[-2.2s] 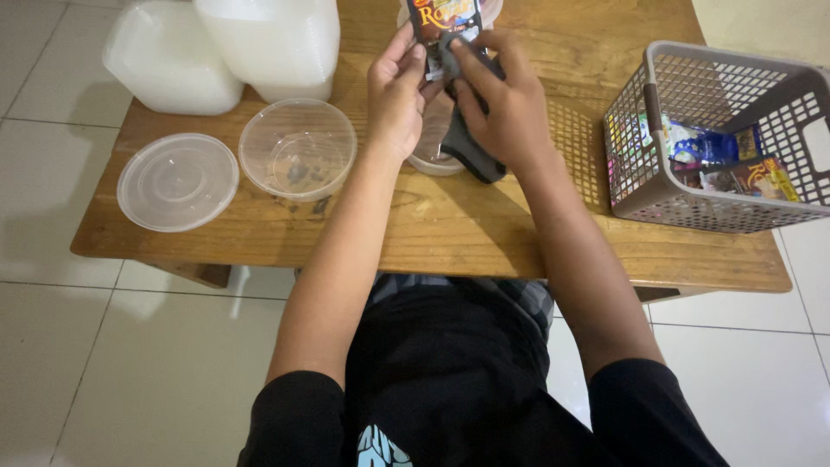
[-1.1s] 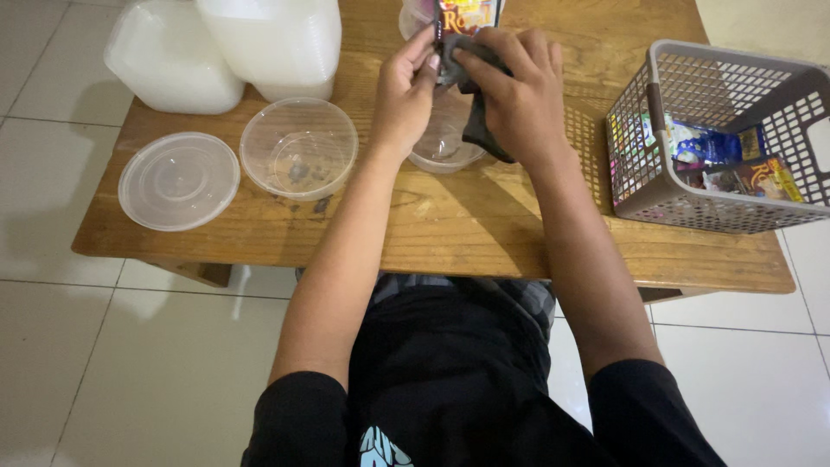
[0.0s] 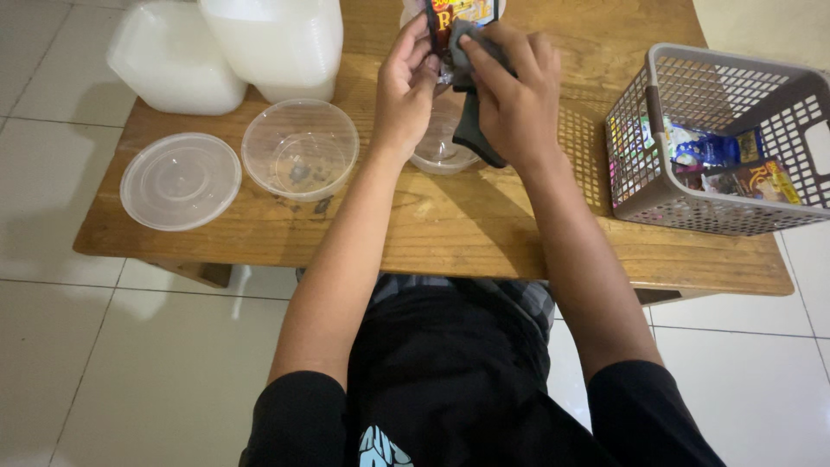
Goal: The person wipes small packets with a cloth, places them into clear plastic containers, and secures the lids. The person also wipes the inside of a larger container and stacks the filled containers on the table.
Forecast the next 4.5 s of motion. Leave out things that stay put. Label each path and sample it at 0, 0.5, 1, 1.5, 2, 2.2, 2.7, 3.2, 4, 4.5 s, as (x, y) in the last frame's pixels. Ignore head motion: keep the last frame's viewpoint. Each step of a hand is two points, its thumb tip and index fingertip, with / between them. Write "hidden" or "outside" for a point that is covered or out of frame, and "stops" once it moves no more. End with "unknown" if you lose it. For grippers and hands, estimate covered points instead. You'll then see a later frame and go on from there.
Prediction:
dark seasoning packet: (458, 26) (454, 30) (466, 38) (473, 39) (471, 33) (470, 38) (454, 29) (453, 30) (458, 38) (451, 45)
gray cloth with yellow trim: (473, 99) (475, 98) (478, 95) (476, 96) (475, 97) (475, 97) (472, 98) (475, 98) (535, 104) (542, 142)
left hand: (437, 60)/(434, 9) (434, 61)/(427, 11) (443, 68)/(441, 15) (443, 77)/(449, 19) (446, 68)/(442, 12) (452, 71)/(448, 13) (440, 52)/outside (435, 59)/(425, 1) (429, 59)/(412, 5) (423, 69)/(407, 4)
right hand: (478, 76)/(466, 42) (485, 70)/(477, 38) (494, 63)/(490, 27) (489, 70)/(479, 28) (481, 69)/(470, 34) (488, 68)/(477, 29) (482, 66)/(471, 29) (483, 67)/(474, 29) (562, 46)/(565, 21) (533, 105)/(543, 91)

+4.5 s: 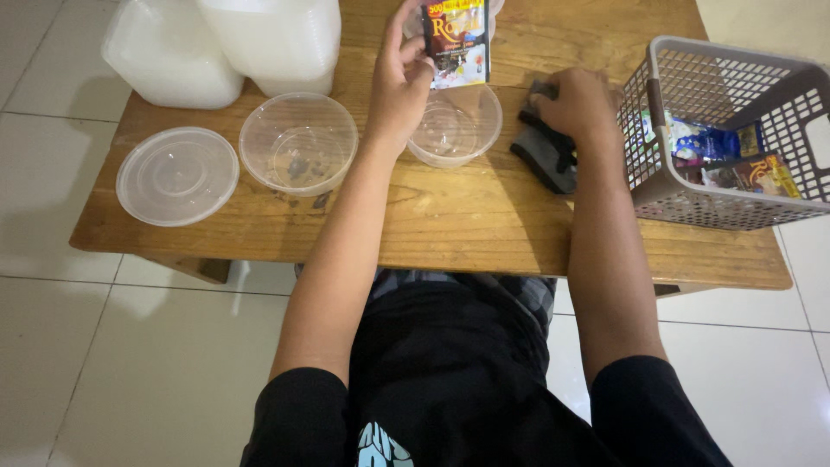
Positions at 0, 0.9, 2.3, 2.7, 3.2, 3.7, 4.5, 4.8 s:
dark seasoning packet: (456, 42) (455, 98) (450, 129) (453, 136) stops
gray cloth with yellow trim: (546, 140) (573, 142) stops
round clear plastic lid: (178, 176) (178, 176) (178, 176) (178, 176) (178, 176) (178, 176) (194, 189) (191, 189)
left hand: (429, 65)/outside (434, 74)/(440, 60) (434, 99)/(438, 102) (436, 90)/(436, 94) (342, 78)/(343, 72) (197, 160)/(163, 137) (211, 230)/(113, 180) (195, 212)/(114, 175)
right hand: (538, 102)/(548, 88) (479, 89)/(488, 63) (474, 108)/(482, 104) (471, 95)/(477, 94) (411, 83)/(415, 76) (235, 158)/(228, 145) (223, 186)/(214, 174) (187, 175)/(186, 162)

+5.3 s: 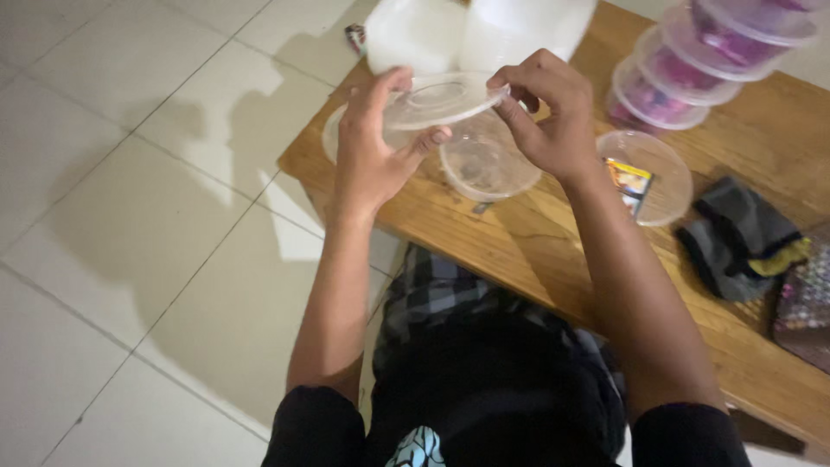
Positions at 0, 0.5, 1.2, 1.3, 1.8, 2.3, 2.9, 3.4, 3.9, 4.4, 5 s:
dark seasoning packet: (625, 187) (625, 187) (625, 187) (625, 187) (625, 187) (649, 163) (668, 161) (653, 177) (662, 171) (652, 157) (640, 172)
round clear plastic container: (643, 178) (643, 178) (643, 178) (643, 178) (646, 172) (659, 165) (674, 170) (661, 185) (669, 173) (667, 158) (654, 169)
round clear plastic lid: (438, 100) (639, 85) (643, 156) (642, 157) (636, 164) (650, 161) (660, 168) (646, 184) (656, 171) (655, 154) (643, 167)
left hand: (455, 138)/(410, 69) (595, 108)/(608, 40) (642, 172)/(626, 110) (638, 175)/(624, 114) (634, 181)/(619, 126) (645, 159)/(633, 103) (667, 135)/(661, 128) (667, 129)/(653, 133) (679, 111)/(671, 131) (649, 105)/(650, 107) (650, 121)/(653, 116)
right hand: (491, 96)/(494, 82) (719, 114)/(772, 65) (709, 162)/(723, 140) (706, 164)/(717, 144) (699, 174)/(715, 150) (720, 141)/(714, 134) (750, 126)/(741, 104) (721, 141)/(712, 123) (740, 127)/(735, 110) (738, 132)/(741, 104) (724, 136)/(718, 119)

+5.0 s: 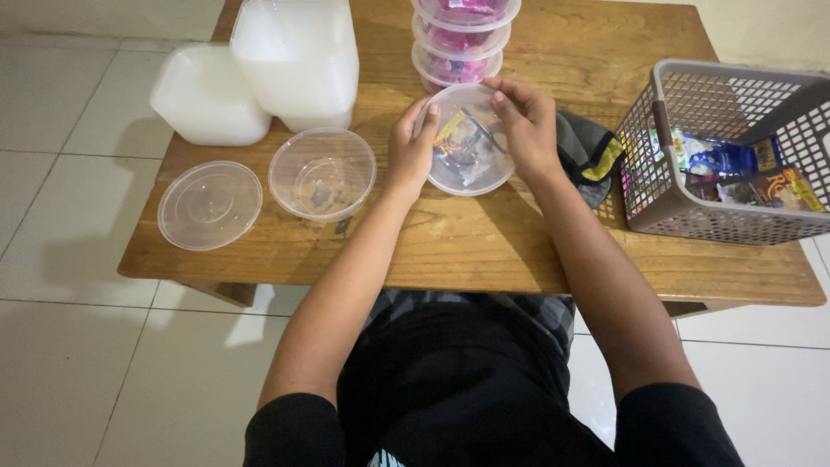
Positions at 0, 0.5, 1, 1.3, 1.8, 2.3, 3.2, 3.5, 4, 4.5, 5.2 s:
dark seasoning packet: (464, 145) (461, 137) (464, 151) (456, 142) (460, 147) (457, 135) stops
round clear plastic container: (468, 141) (461, 135) (463, 147) (456, 137) (462, 141) (460, 131) (454, 121) (459, 123) (456, 130) stops
round clear plastic lid: (468, 139) (461, 131) (463, 145) (456, 135) (462, 138) (460, 127) (454, 116) (459, 118) (456, 124) stops
left hand: (435, 106)/(441, 98) (423, 106)/(427, 84) (437, 106)/(442, 92) (417, 98)/(430, 79) (428, 105)/(435, 87) (419, 110)/(423, 86) (441, 118)/(410, 77) (448, 129)/(407, 85) (448, 133)/(407, 94) (446, 132)/(409, 94) (444, 132)/(418, 94)
right hand: (496, 97)/(487, 84) (492, 95)/(486, 74) (487, 101)/(476, 87) (485, 100)/(476, 79) (489, 98)/(481, 85) (498, 96)/(489, 78) (479, 104)/(485, 66) (482, 110)/(488, 78) (470, 125)/(482, 94) (468, 129)/(480, 98) (464, 129)/(476, 103)

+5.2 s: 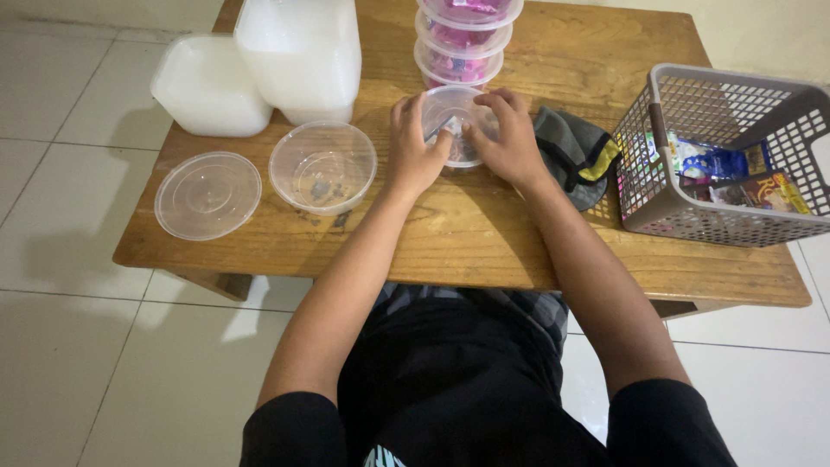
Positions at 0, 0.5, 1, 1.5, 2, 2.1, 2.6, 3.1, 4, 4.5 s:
dark seasoning packet: (455, 134) (430, 145) stops
gray cloth with yellow trim: (575, 154) (575, 154) (575, 154) (575, 154) (575, 154) (575, 154) (575, 154) (575, 154) (550, 159) (545, 119)
round clear plastic container: (458, 130) (440, 136) stops
round clear plastic container: (323, 167) (323, 167) (323, 167) (323, 167) (322, 168) (321, 164) (353, 178) (422, 104) (446, 77) (442, 72)
round clear plastic lid: (458, 126) (440, 131) stops
round clear plastic lid: (207, 195) (207, 195) (207, 195) (207, 195) (207, 195) (207, 195) (234, 187) stops
left hand: (446, 130)/(421, 92) (449, 123)/(424, 77) (325, 104)/(316, 77) (272, 155)/(261, 129) (243, 156)/(242, 146) (218, 165)/(202, 150) (265, 176)/(235, 166) (351, 101)/(367, 81) (400, 83)/(393, 47) (397, 92)/(376, 41)
right hand: (466, 128)/(479, 102) (476, 115)/(483, 94) (425, 136)/(426, 116) (346, 172)/(341, 151) (351, 168)/(360, 168) (350, 171)/(364, 174) (370, 156)/(392, 161) (464, 93)/(473, 122) (534, 126)/(568, 106) (566, 64)/(592, 44)

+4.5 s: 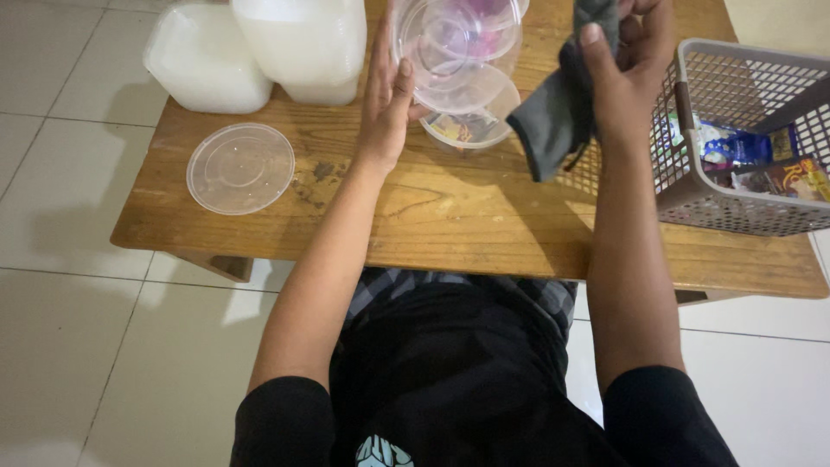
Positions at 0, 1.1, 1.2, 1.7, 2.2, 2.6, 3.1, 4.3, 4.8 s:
gray cloth with yellow trim: (564, 97) (450, 110) (444, 106) (460, 88) (466, 96) (456, 118) (453, 114) (460, 107) (447, 115)
round clear plastic container: (456, 47) (465, 41) (464, 40) (448, 48) (453, 48) (452, 40) (454, 44) (444, 32) (447, 37)
left hand: (409, 68)/(387, 14) (409, 72)/(401, 21) (403, 80)/(394, 20) (391, 74)/(391, 15) (430, 83)/(401, 18) (422, 72)/(394, 19) (442, 94)/(392, 15) (410, 71)/(389, 24) (414, 72)/(395, 30)
right hand: (590, 36)/(618, 14) (458, 127)/(435, 70) (450, 134)/(432, 85) (472, 111)/(461, 56) (481, 108)/(466, 61) (455, 128)/(449, 78) (449, 120)/(448, 78) (456, 119)/(455, 70) (440, 114)/(444, 82)

